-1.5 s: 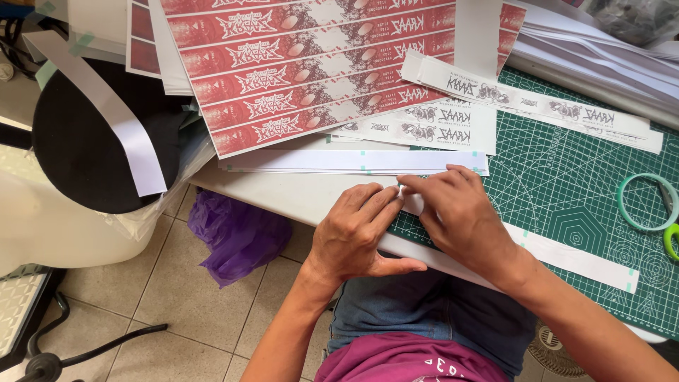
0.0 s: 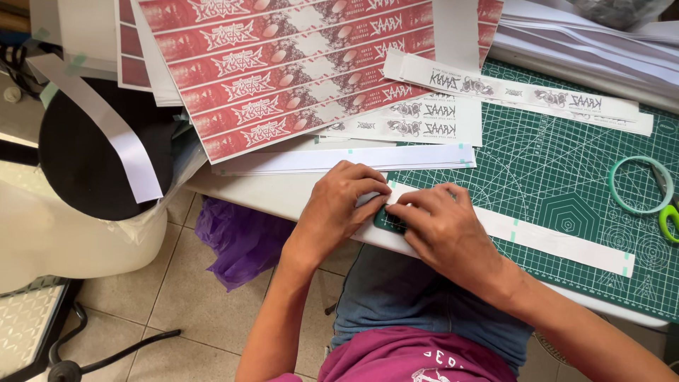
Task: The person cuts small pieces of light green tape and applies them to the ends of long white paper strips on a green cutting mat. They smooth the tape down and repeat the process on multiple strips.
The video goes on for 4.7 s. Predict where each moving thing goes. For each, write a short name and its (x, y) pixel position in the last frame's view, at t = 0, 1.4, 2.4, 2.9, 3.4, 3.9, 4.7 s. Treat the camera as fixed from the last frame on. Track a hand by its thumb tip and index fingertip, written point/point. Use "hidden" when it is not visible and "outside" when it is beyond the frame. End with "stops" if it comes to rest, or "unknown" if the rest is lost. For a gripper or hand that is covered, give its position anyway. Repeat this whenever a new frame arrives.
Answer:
white paper strip with green tape tabs: (513, 229) (510, 228) (514, 229) (467, 223) (508, 235) (497, 242) (590, 287)
left hand: (384, 198)/(387, 189) (381, 199)/(383, 189) (374, 201)/(377, 190) (355, 196)/(360, 185) (347, 189)/(350, 184) (455, 270)/(462, 254) (484, 241)/(490, 235)
right hand: (406, 232)/(393, 207) (390, 202)/(397, 190) (401, 240)/(385, 206) (403, 260)/(403, 231) (579, 300)/(604, 272) (571, 307)/(577, 288) (673, 315)/outside

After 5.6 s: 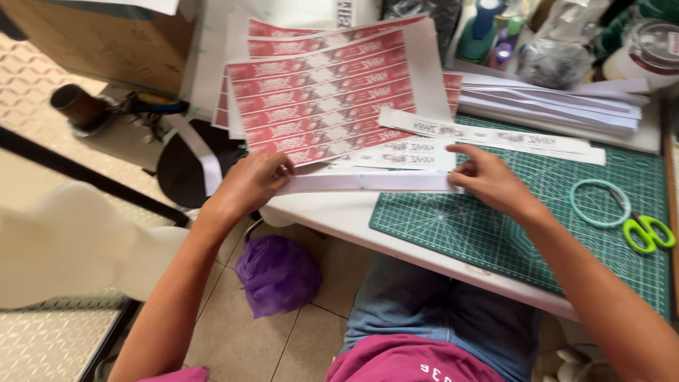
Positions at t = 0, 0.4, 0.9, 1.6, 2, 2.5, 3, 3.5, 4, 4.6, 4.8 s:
white paper strip with black printed logos: (483, 136) (483, 136) (483, 136) (487, 136) (480, 136) (479, 136) (478, 247) (496, 252) (502, 241) (503, 236) (503, 234)
left hand: (287, 178)/(291, 170) (282, 167)/(285, 160) (246, 156)/(239, 141) (333, 172)/(337, 153) (443, 206)/(439, 192) (439, 201)/(435, 187) (433, 248)/(434, 226) (445, 292)/(438, 249) (449, 283)/(438, 237) (446, 267)/(439, 233) (450, 267)/(444, 230)
right hand: (445, 176)/(444, 148) (442, 172)/(442, 144) (442, 171)/(442, 144) (566, 155)/(572, 143) (545, 150)/(548, 134) (559, 147)/(565, 145) (577, 295)/(567, 278) (573, 314)/(589, 296) (578, 317)/(588, 294) (582, 307)/(586, 288) (583, 310)/(593, 290)

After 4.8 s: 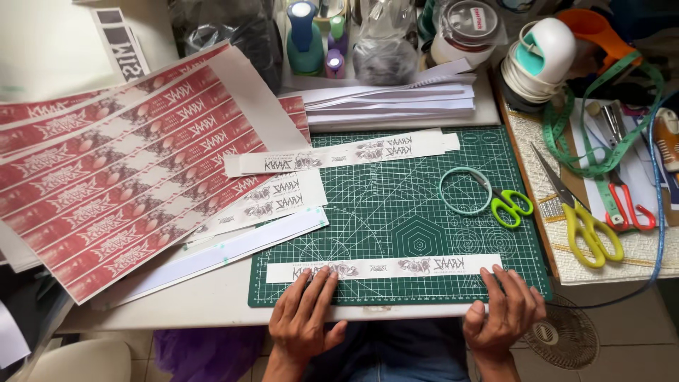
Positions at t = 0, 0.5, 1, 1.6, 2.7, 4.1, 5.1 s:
white satin ribbon strip: hidden hidden hidden (384, 35) hidden outside outside
curled white satin ribbon strip: hidden hidden hidden (385, 81) (414, 120) stops
left hand: (348, 314)/(333, 271) (376, 126)/(375, 117) (388, 95)/(391, 89) (394, 23)/(388, 13) outside outside outside
right hand: (480, 299)/(484, 271) (474, 296)/(486, 273) (471, 301)/(482, 277) (472, 294)/(482, 269) outside/(470, 346) outside outside

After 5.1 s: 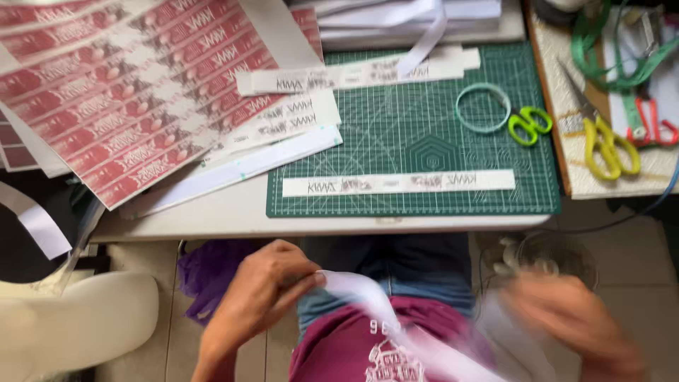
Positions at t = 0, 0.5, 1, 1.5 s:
white satin ribbon strip: (408, 334) (412, 277) (400, 256) (404, 193)
left hand: (308, 309)/(305, 303) (259, 264)/(262, 260) (255, 258)/(254, 246) (284, 201)/(276, 189)
right hand: (524, 301)/(525, 301) (567, 296)/(567, 295) (566, 268)/(570, 258) (538, 191)/(548, 175)

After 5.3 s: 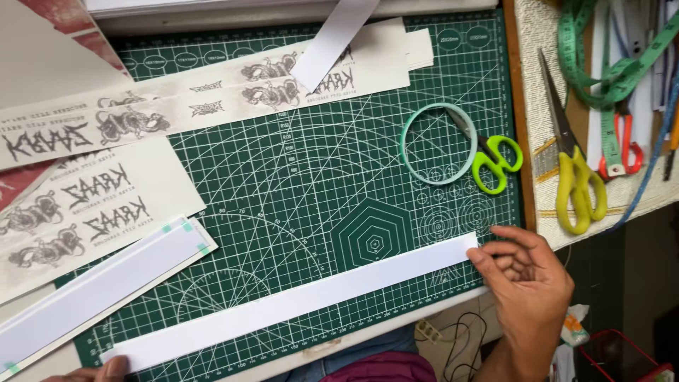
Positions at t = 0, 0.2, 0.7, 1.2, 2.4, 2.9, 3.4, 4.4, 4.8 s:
white paper strip with black printed logos: (329, 321) (329, 321) (329, 321) (329, 321) (329, 321) (329, 321) (329, 321) (329, 321) (330, 304)
white satin ribbon strip: (297, 300) (296, 301) (298, 300) (300, 300) (348, 270) (354, 269) (341, 269) (319, 252) (324, 267)

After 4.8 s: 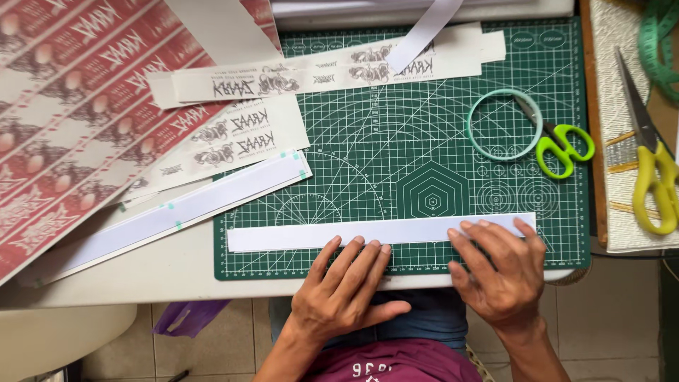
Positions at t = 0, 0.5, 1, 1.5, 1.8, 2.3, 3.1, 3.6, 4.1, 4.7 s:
left hand: (409, 302)/(385, 247) (412, 316)/(383, 248) (410, 308)/(382, 247) (408, 298)/(383, 247) (407, 293)/(382, 244) (407, 289)/(382, 241) (388, 299)/(351, 244) (388, 291)/(348, 241) (384, 291)/(346, 244) (378, 287)/(344, 244)
right hand: (448, 257)/(453, 234) (450, 263)/(449, 236) (449, 264)/(448, 238) (449, 266)/(448, 240) (447, 262)/(448, 236) (446, 262)/(446, 232) (447, 259)/(449, 232) (446, 259)/(447, 231) (443, 263)/(444, 232) (473, 256)/(480, 230)

